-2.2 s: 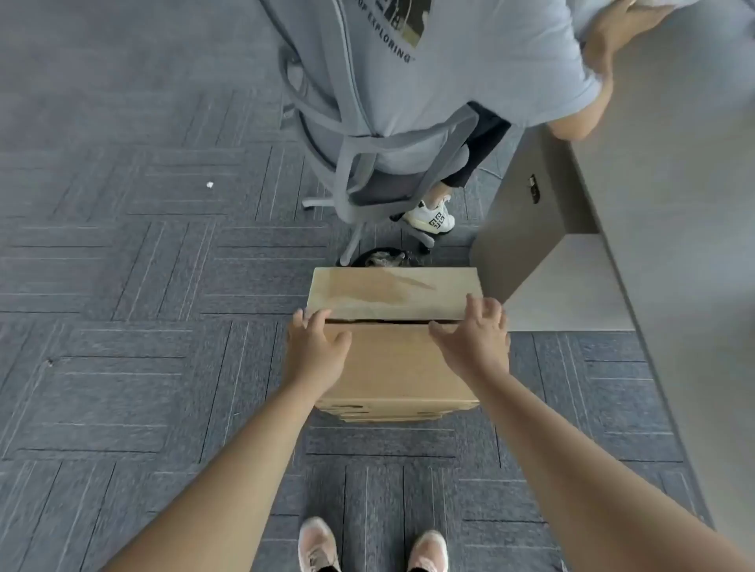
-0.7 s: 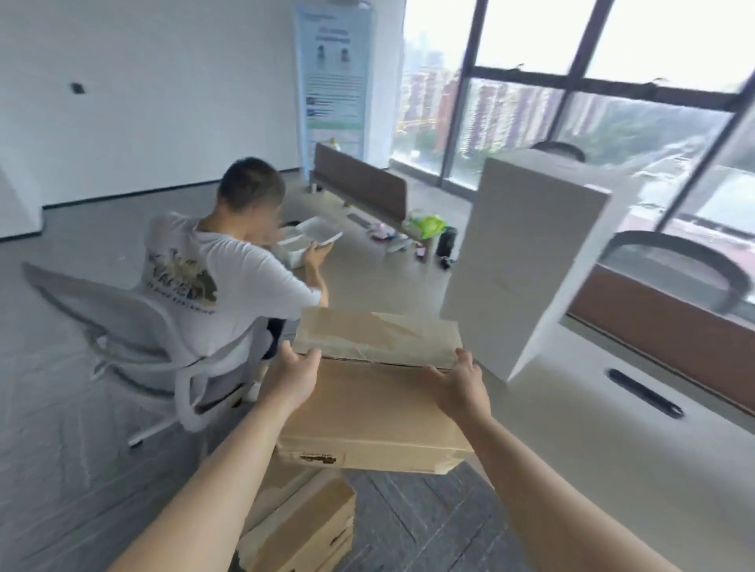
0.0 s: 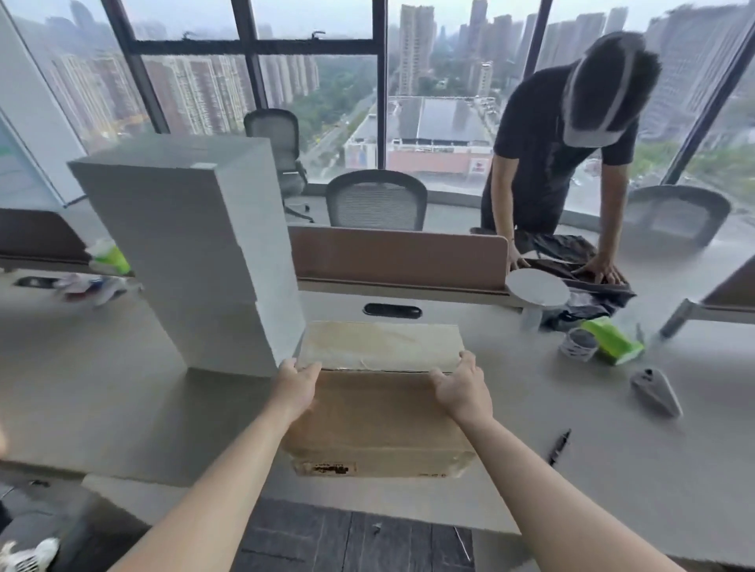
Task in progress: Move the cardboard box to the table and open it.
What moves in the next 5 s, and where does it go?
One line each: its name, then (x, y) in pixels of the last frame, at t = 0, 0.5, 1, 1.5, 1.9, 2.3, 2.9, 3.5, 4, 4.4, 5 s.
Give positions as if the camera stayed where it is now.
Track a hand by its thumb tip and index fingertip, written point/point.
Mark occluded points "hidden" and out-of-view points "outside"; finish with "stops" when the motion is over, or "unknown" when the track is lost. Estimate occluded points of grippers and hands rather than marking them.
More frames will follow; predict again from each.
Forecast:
brown cardboard box: (379, 399) (408, 363) (414, 369) (416, 372) (423, 377) (423, 393) (418, 388) (415, 376) (416, 353) (413, 360) (412, 367)
left hand: (316, 363)/(308, 366) (356, 329)/(351, 342) (368, 335)/(362, 345) (361, 347)/(357, 356) (358, 360)/(356, 381) (371, 396)/(363, 403) (369, 354)/(352, 356) (367, 298)/(362, 309) (383, 296)/(370, 293) (387, 312)/(378, 311) (397, 328)/(397, 326)
right hand: (435, 368)/(464, 355) (456, 345)/(481, 336) (458, 353)/(482, 345) (473, 361)/(487, 370) (479, 354)/(482, 380) (472, 404)/(479, 417) (475, 360)/(481, 367) (476, 308)/(487, 320) (438, 303)/(448, 302) (428, 321)/(432, 322) (433, 343)/(438, 342)

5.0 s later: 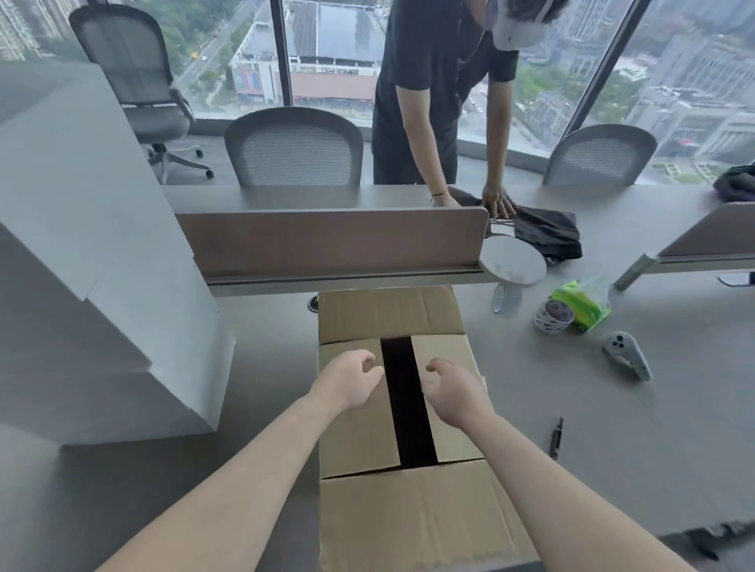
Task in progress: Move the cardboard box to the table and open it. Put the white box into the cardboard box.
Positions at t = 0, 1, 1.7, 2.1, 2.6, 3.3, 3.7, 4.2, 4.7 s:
brown cardboard box: (407, 419) (403, 418) (400, 420) (405, 416) (322, 345) stops
white box: (65, 189) (65, 189) (65, 189) (65, 189) (65, 189) (65, 189) (65, 189) outside outside
left hand: (377, 365)/(372, 353) (369, 364)/(356, 370) (344, 402)/(322, 396) (358, 396)/(337, 389) (363, 353)/(342, 344) outside outside outside outside
right hand: (428, 377)/(429, 367) (457, 386)/(452, 390) (465, 401)/(471, 385) (454, 393)/(467, 379) (427, 353)/(432, 332) (53, 135)/(90, 85) outside outside/(8, 102) outside

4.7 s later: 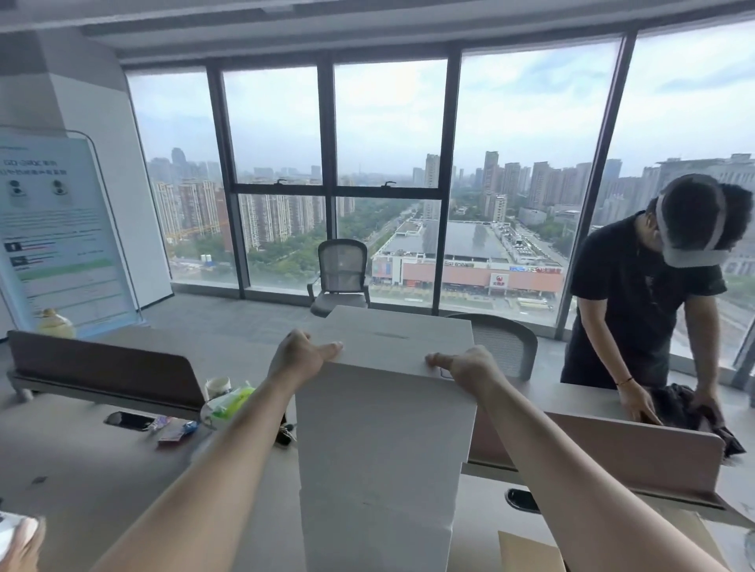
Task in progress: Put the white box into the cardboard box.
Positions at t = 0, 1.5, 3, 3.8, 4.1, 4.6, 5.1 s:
white box: (387, 383) (719, 558) outside outside stops
left hand: (341, 342)/(306, 336) (744, 566)/(673, 531) outside outside outside outside outside
right hand: (423, 357)/(446, 373) outside outside outside outside outside outside

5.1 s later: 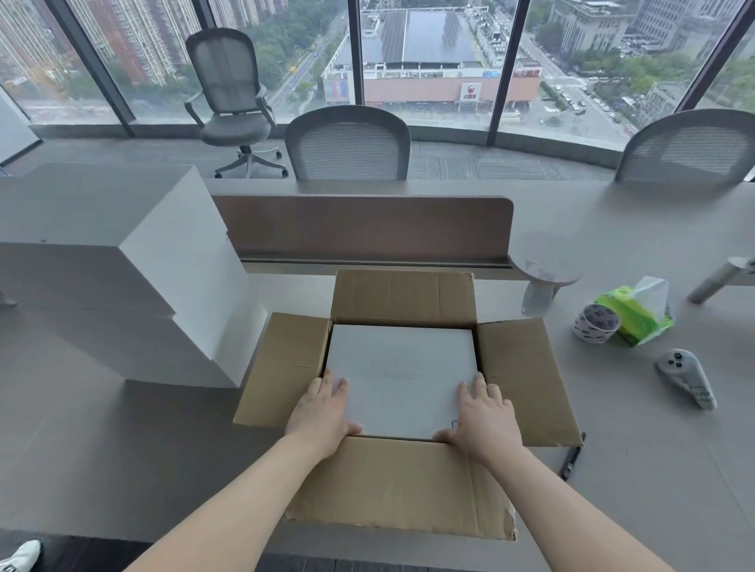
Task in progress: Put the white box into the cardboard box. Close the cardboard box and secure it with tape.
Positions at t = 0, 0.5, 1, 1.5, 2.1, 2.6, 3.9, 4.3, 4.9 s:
brown cardboard box: (401, 401) (401, 401) (401, 401) (401, 412) (397, 410) (394, 409) (404, 380) (403, 373) (403, 368)
white box: (401, 382) (403, 379) (402, 363) stops
left hand: (362, 417)/(343, 370) (363, 420)/(343, 371) (336, 414)/(321, 397) (322, 423)/(305, 415) (347, 437)/(339, 443) (327, 439)/(320, 428) (357, 370)/(346, 365) (358, 336)/(347, 330) (359, 289)/(341, 279)
right hand: (431, 428)/(464, 376) (431, 427)/(463, 376) (465, 429)/(472, 414) (494, 443)/(492, 444) (458, 458)/(468, 458) (482, 472)/(494, 454) (446, 366)/(457, 352) (459, 329)/(461, 333) (449, 290)/(466, 285)

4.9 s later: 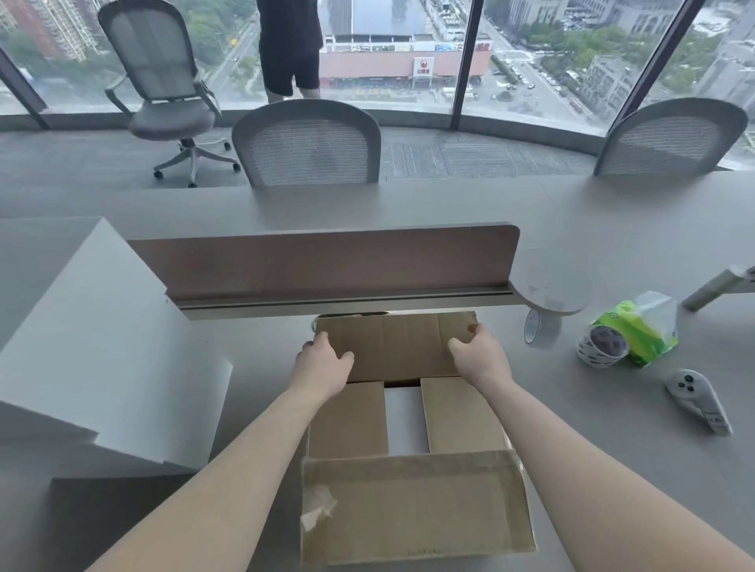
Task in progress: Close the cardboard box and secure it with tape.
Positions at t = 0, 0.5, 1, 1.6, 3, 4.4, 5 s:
brown cardboard box: (407, 436) (404, 442) (401, 457) (406, 457) (422, 449) stops
roll of clear tape: (541, 328) (541, 328) (541, 328) (541, 328) (547, 331) (534, 338) (392, 457)
left hand: (346, 348)/(322, 333) (330, 369)/(321, 350) (345, 455)/(349, 467) (361, 443)/(363, 433) (545, 323)/(532, 318) (531, 304)/(500, 288) (369, 403)/(352, 404)
right hand: (456, 342)/(471, 328) (491, 338)/(503, 341) (473, 435)/(474, 448) (462, 455)/(463, 440) (560, 321)/(560, 322) (542, 305)/(541, 309) (379, 409)/(373, 418)

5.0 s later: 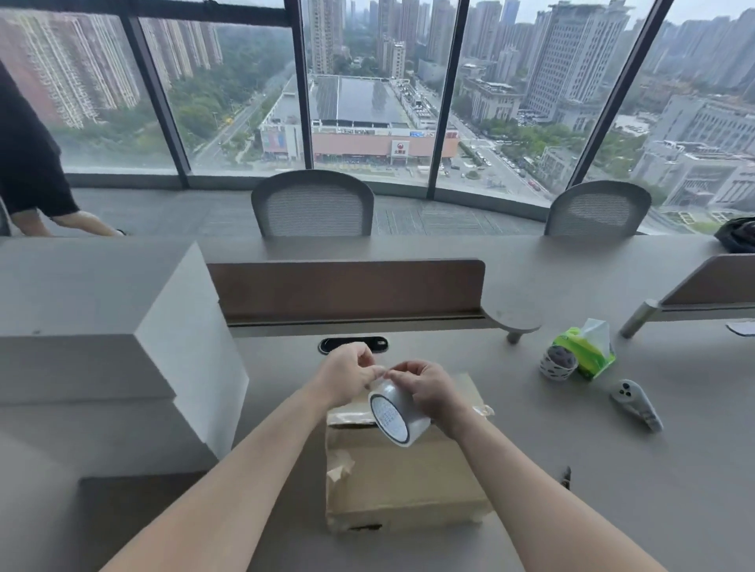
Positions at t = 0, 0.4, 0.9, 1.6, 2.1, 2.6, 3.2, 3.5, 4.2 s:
roll of clear tape: (399, 414) (356, 431) (359, 415) (359, 431) (352, 432) (352, 430) (362, 423) (362, 423) (381, 422)
left hand: (383, 369)/(370, 372) (319, 397)/(316, 404) (313, 406)/(311, 415) (300, 427)/(299, 433) (305, 437)/(308, 442) (318, 446)/(323, 454) (349, 453)/(340, 435) (368, 456)/(318, 421) (367, 457)/(327, 414)
right hand: (389, 375)/(385, 381) (343, 394)/(343, 388) (360, 375)/(369, 403) (346, 401)/(365, 415) (342, 402)/(355, 414) (342, 403)/(355, 416) (347, 406)/(370, 412) (345, 407)/(374, 416) (366, 402)/(395, 412)

